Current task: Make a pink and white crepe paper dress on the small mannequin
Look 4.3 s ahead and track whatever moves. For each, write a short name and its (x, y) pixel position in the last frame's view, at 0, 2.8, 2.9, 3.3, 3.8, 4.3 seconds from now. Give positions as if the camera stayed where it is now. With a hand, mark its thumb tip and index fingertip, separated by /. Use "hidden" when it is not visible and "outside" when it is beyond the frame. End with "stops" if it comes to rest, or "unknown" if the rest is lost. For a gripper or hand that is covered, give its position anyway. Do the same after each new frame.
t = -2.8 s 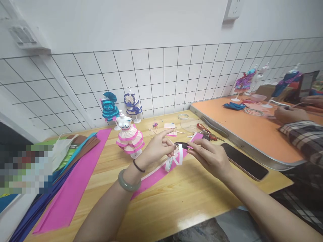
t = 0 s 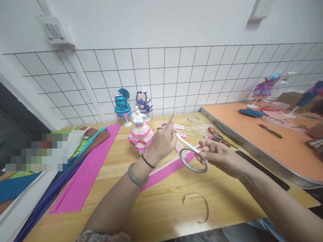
pink crepe paper strip with white edge: (174, 166) (171, 166) (174, 167) (185, 170) (197, 172) (189, 161)
roll of white double-sided tape: (194, 160) (158, 128) stops
left hand: (176, 135)/(177, 115) (139, 109)/(134, 100) (137, 108)/(133, 98) (184, 138)/(186, 126) (200, 161)/(197, 157) (196, 164)/(196, 162)
right hand: (199, 152)/(202, 149) (198, 157)/(193, 155) unknown

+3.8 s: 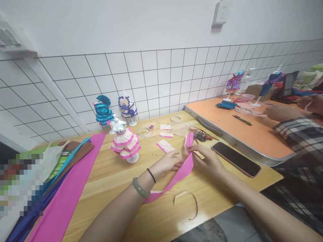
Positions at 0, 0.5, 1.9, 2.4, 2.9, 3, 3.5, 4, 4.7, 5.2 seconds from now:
pink crepe paper strip with white edge: (183, 171) (174, 163) (164, 161) (172, 151) (175, 155) (177, 160) (172, 159) (159, 166) (174, 175) (168, 176)
left hand: (186, 159)/(184, 155) (182, 163)/(182, 161) (162, 150)/(162, 128) (162, 149)/(163, 133) (142, 151)/(146, 136) (138, 153)/(142, 137) (131, 150)/(139, 135) (137, 153)/(145, 134) (161, 143)/(160, 145) (163, 146)/(161, 145)
right hand: (194, 154)/(190, 153) (195, 141)/(191, 135) (169, 151)/(165, 153) unknown

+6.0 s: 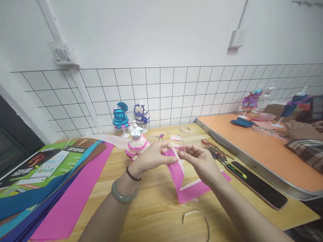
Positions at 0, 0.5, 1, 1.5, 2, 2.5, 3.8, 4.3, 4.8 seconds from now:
pink crepe paper strip with white edge: (179, 188) (180, 189) (179, 188) (179, 190) (180, 191) (180, 193) (176, 192) (175, 190) (174, 183)
left hand: (180, 160)/(175, 156) (179, 153)/(176, 158) (175, 150)/(172, 156) (178, 154)/(176, 160) (177, 152)/(174, 161) (179, 156)/(176, 162) (174, 155)/(173, 161) (169, 148)/(167, 152) (154, 143)/(154, 141)
right hand: (179, 152)/(181, 150) (179, 152)/(180, 150) (187, 148)/(183, 146) (179, 154)/(179, 158) (192, 144)/(198, 158) (200, 148)/(206, 149) (191, 142)/(190, 141) (171, 137)/(165, 140) (160, 147)/(164, 154)

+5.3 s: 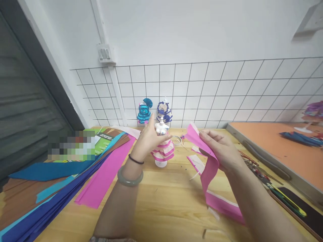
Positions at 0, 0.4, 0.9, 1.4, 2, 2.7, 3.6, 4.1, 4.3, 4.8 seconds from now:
small mannequin in pink and white dress: (162, 145) (166, 144) (175, 152) (177, 153) (181, 154) (183, 154) stops
left hand: (170, 136)/(156, 114) (175, 134)/(158, 112) (178, 134)/(163, 113) (181, 139)/(175, 116) (186, 142)/(185, 130) (189, 140)/(188, 130) (189, 141)/(186, 120) (188, 143)/(189, 123) (190, 143)/(190, 125) (194, 139)/(192, 133)
right hand: (199, 133)/(201, 141) (197, 138)/(198, 143) (196, 148)/(192, 148) (196, 146)/(192, 146) (196, 142)/(195, 146) (197, 142)/(197, 145) (197, 141)/(199, 146) stops

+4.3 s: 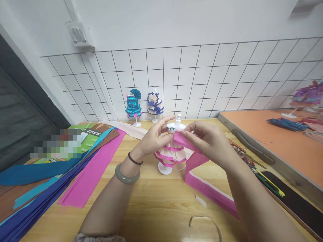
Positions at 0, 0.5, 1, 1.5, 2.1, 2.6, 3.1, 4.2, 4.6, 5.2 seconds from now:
left hand: (175, 136)/(176, 117) (179, 132)/(178, 125) (176, 133)/(177, 128) (178, 135)/(177, 128) (174, 129)/(173, 124) (175, 130)/(175, 117) (175, 131)/(175, 122) (177, 133)/(174, 132) (178, 134)/(176, 132) (179, 136)/(178, 133)
right hand: (183, 133)/(187, 139) (184, 134)/(187, 140) (184, 134)/(187, 140) (184, 134)/(187, 140) (184, 133)/(182, 134) (185, 132)/(184, 135) (187, 134)/(183, 135) (186, 136)/(181, 139) (186, 133)/(185, 135) (185, 134)/(186, 135)

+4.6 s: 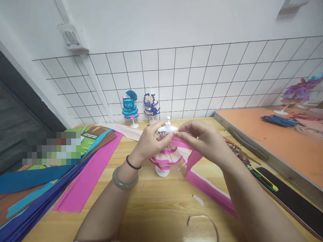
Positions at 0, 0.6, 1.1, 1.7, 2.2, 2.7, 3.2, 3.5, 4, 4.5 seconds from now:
pink crepe paper strip with white edge: (189, 173) (189, 173) (190, 174) (186, 176) (182, 176) (180, 174) (181, 173) (183, 168) (181, 167) (178, 169)
small mannequin in pink and white dress: (165, 151) (166, 151) (166, 151) (163, 153) (161, 155) (162, 152) (163, 153) (162, 152) (157, 150) (155, 149)
left hand: (173, 134)/(171, 132) (174, 136)/(173, 134) (177, 136)/(173, 133) (168, 127)/(164, 130) (165, 126)/(163, 116) (168, 131)/(166, 117) (168, 133)/(168, 118) (169, 137)/(168, 119) (163, 130)/(162, 116) (160, 129)/(159, 116)
right hand: (180, 134)/(179, 135) (179, 134)/(180, 136) (178, 135)/(180, 133) (172, 136)/(171, 139) (169, 141)/(168, 145) (182, 129)/(180, 130) (174, 135)/(175, 139) (174, 136)/(176, 139) (180, 135)/(176, 130) (178, 138)/(167, 131)

